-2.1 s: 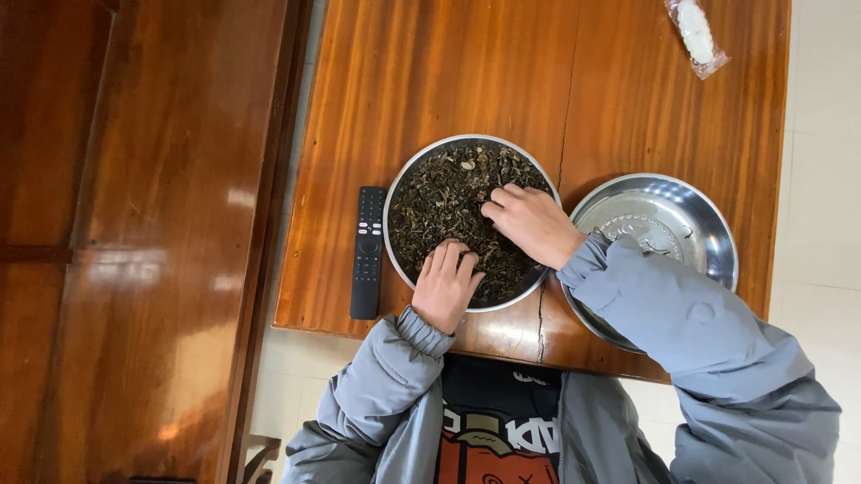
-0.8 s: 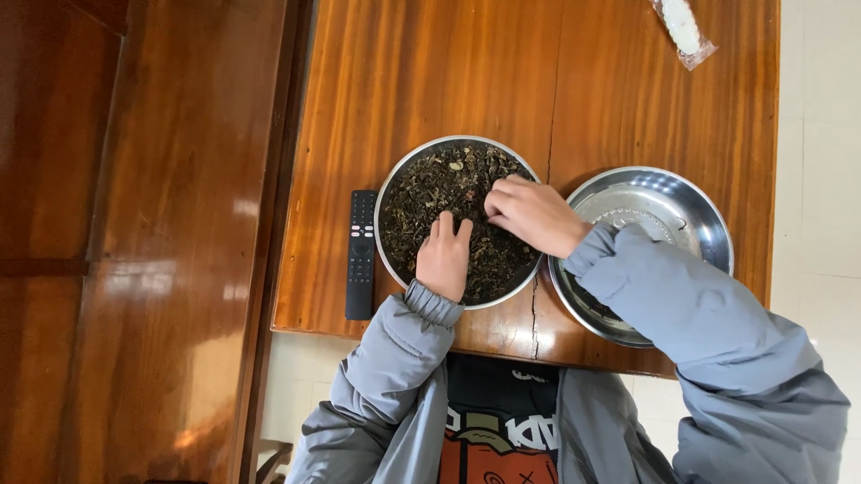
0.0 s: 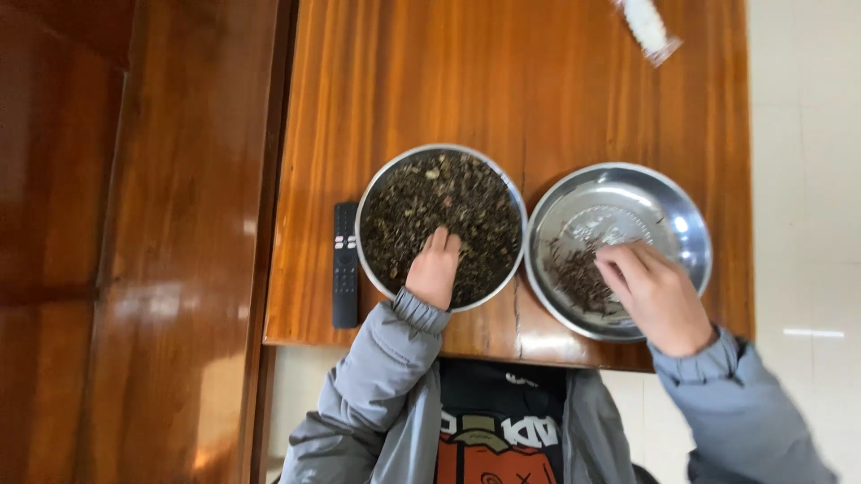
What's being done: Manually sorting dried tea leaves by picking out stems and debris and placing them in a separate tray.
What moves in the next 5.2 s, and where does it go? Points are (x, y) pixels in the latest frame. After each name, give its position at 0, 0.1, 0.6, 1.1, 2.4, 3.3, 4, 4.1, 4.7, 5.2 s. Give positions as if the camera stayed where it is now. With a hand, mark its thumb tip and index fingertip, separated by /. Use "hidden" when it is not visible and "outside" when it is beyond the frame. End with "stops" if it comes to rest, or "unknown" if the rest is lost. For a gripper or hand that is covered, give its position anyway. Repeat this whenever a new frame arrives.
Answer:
small dried tea stem: hidden hidden hidden hidden hidden hidden hidden hidden (462, 252) (563, 281)
left hand: (453, 251)/(452, 247) (449, 253)/(451, 246) (441, 251)/(445, 244) (482, 263)/(487, 260) (531, 271)/(546, 260) (382, 229)/(383, 229) (391, 245)/(378, 231) (392, 246)/(378, 231) (456, 258)/(465, 251) (554, 279)/(556, 279)
right hand: (600, 265)/(597, 262) (613, 273)/(612, 270) (614, 282)/(627, 267) (559, 287)/(563, 273) (616, 273)/(621, 270) (583, 273)/(587, 266) (579, 281)/(585, 267) (581, 281)/(586, 268) (567, 287)/(572, 274) (569, 288)/(572, 283)

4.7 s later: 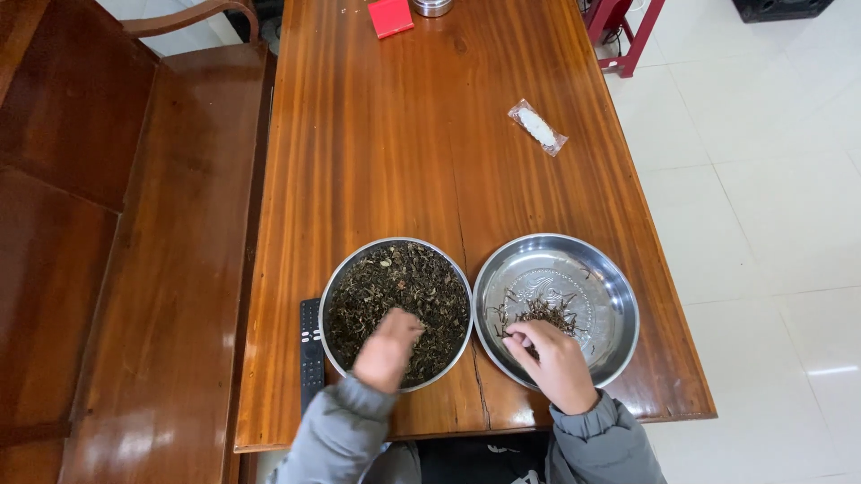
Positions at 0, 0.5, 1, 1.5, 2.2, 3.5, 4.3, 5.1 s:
small dried tea stem: (418, 328) (504, 339) (515, 344) hidden hidden hidden hidden hidden
left hand: (414, 335)/(421, 327) (500, 340)/(500, 339) (513, 336)/(506, 340) (409, 322)/(401, 322) (392, 324)/(384, 313) (390, 312)/(385, 311) (477, 340)/(480, 342) (412, 290)/(412, 284)
right hand: (507, 344)/(510, 331) (507, 345)/(510, 339) (518, 342)/(517, 340) (528, 326)/(534, 318) (515, 329)/(521, 323) (511, 334)/(514, 328) (483, 344)/(485, 341) (515, 337)/(519, 327)

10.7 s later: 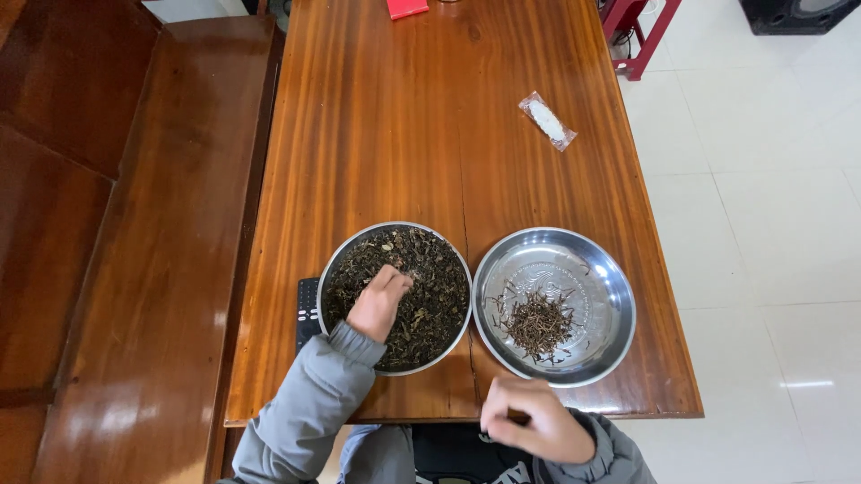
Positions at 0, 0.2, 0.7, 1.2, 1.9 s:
small dried tea stem: (410, 276) (435, 287) (515, 326) (557, 339) (526, 357)
left hand: (405, 287)/(410, 284) (424, 318)/(448, 306) (515, 343)/(520, 333) (549, 338)/(554, 343) (520, 359)/(522, 347)
right hand: (486, 423)/(486, 432) (492, 368)/(491, 362) (519, 342)/(518, 323) (553, 347)/(552, 338) (529, 361)/(531, 356)

